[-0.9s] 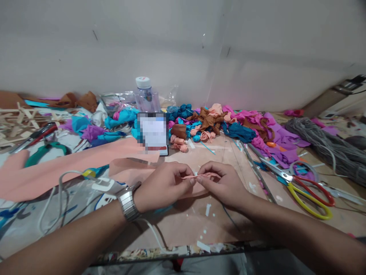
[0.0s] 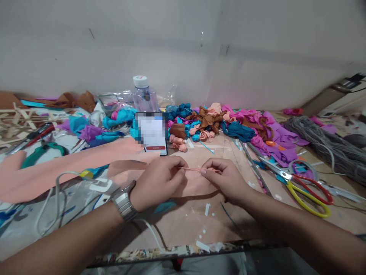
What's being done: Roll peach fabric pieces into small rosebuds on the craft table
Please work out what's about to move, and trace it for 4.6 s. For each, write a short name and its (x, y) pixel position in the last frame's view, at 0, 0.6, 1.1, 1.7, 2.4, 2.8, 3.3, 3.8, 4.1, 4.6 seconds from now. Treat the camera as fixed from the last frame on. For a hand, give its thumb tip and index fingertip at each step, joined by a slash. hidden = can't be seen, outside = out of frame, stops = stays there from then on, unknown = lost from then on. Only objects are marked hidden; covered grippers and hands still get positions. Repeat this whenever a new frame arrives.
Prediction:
left hand: (185, 170)/(187, 174) (179, 161)/(179, 169) (192, 174)/(192, 181) (190, 174)/(190, 182) (186, 168)/(184, 174) (190, 170)/(186, 177) (194, 175)/(189, 184) (194, 176)/(191, 188) (193, 178)/(190, 189) (192, 178)/(192, 185)
right hand: (200, 170)/(203, 175) (202, 167)/(206, 172) (196, 177)/(198, 182) (194, 179)/(196, 183) (202, 169)/(197, 168) (199, 171)/(200, 176) (195, 176)/(194, 177) (195, 178)/(193, 178) stops

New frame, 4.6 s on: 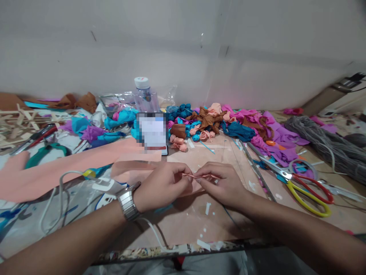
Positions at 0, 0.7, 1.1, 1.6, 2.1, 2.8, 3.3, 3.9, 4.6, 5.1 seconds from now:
peach fabric strip: (193, 186) (192, 184) (192, 183) (194, 186) (194, 186) (196, 187) (198, 186) (199, 188) stops
left hand: (192, 177)/(193, 184) (188, 172)/(193, 177) (183, 173)/(193, 173) (193, 177)/(192, 184) (194, 177)/(194, 184) (197, 178)/(195, 183) (198, 179)/(194, 183) (198, 181)/(192, 186) (197, 180)/(193, 185) (199, 181)/(196, 186)
right hand: (199, 178)/(193, 178) (202, 175)/(196, 175) (203, 175)/(196, 175) (201, 178)/(193, 178) (198, 178)/(193, 178) (198, 178)/(197, 181) (199, 177)/(198, 180) (199, 181)/(200, 183) (197, 181)/(200, 184) (202, 182)/(203, 186)

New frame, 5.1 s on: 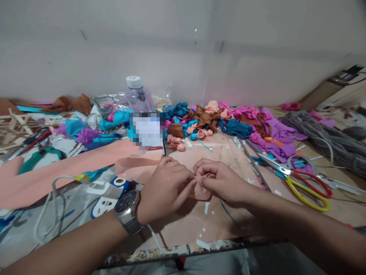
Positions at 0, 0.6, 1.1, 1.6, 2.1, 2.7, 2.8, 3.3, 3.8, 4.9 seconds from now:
left hand: (196, 181)/(194, 186) (196, 184)/(192, 189) (195, 181)/(194, 185) (189, 174)/(188, 180) (188, 174)/(188, 181) (194, 175)/(190, 184) (194, 175)/(192, 183) (195, 177)/(195, 183) stops
right hand: (200, 181)/(201, 186) (202, 185)/(201, 188) (201, 176)/(199, 183) (201, 167)/(196, 170) (194, 174)/(194, 176) (197, 175)/(194, 173) (197, 176)/(195, 175) (195, 177)/(195, 178) stops

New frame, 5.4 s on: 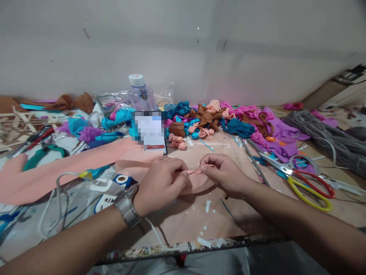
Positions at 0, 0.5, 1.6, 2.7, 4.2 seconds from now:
left hand: (186, 172)/(186, 180) (195, 175)/(192, 182) (188, 170)/(188, 171) (194, 174)/(197, 171) (194, 176)/(191, 184)
right hand: (199, 169)/(202, 171) (198, 176)/(196, 177) (202, 169)/(203, 170) (199, 173)/(200, 175) (195, 177)/(194, 177)

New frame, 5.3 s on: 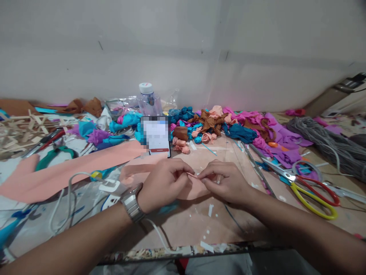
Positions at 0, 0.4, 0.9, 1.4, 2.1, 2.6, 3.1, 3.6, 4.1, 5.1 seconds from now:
peach fabric strip: (193, 189) (192, 185) (196, 193) (196, 189) (193, 192) (191, 196) (195, 191) (199, 187) (201, 194) (202, 194)
left hand: (184, 174)/(194, 176) (180, 168)/(189, 167) (194, 178)/(194, 190) (192, 180)/(194, 186) (195, 178)/(195, 191) (195, 181)/(195, 187) (198, 180)/(196, 185) (199, 181)/(195, 187) stops
right hand: (204, 178)/(198, 180) (206, 177)/(199, 179) (202, 182)/(196, 184) (201, 179)/(195, 178) (201, 184)/(196, 186) (200, 182)/(195, 181) (199, 179)/(197, 180) (201, 181)/(201, 184) (203, 184)/(203, 188) (203, 183)/(202, 188)

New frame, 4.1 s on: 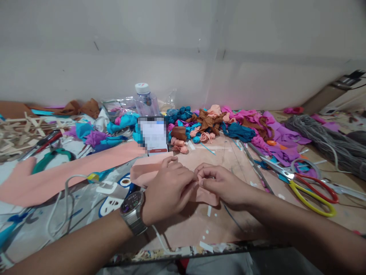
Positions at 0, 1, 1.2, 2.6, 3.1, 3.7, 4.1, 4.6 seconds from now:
peach fabric strip: (200, 194) (200, 195) (199, 194) (192, 183) (193, 184) (196, 186) (193, 176) (199, 190)
right hand: (202, 184)/(202, 188) (202, 183)/(201, 189) (200, 183)/(200, 186) (204, 178)/(203, 181) (204, 179)/(203, 181) (206, 177)/(209, 180) (204, 172)/(209, 176) (199, 184)/(202, 186)

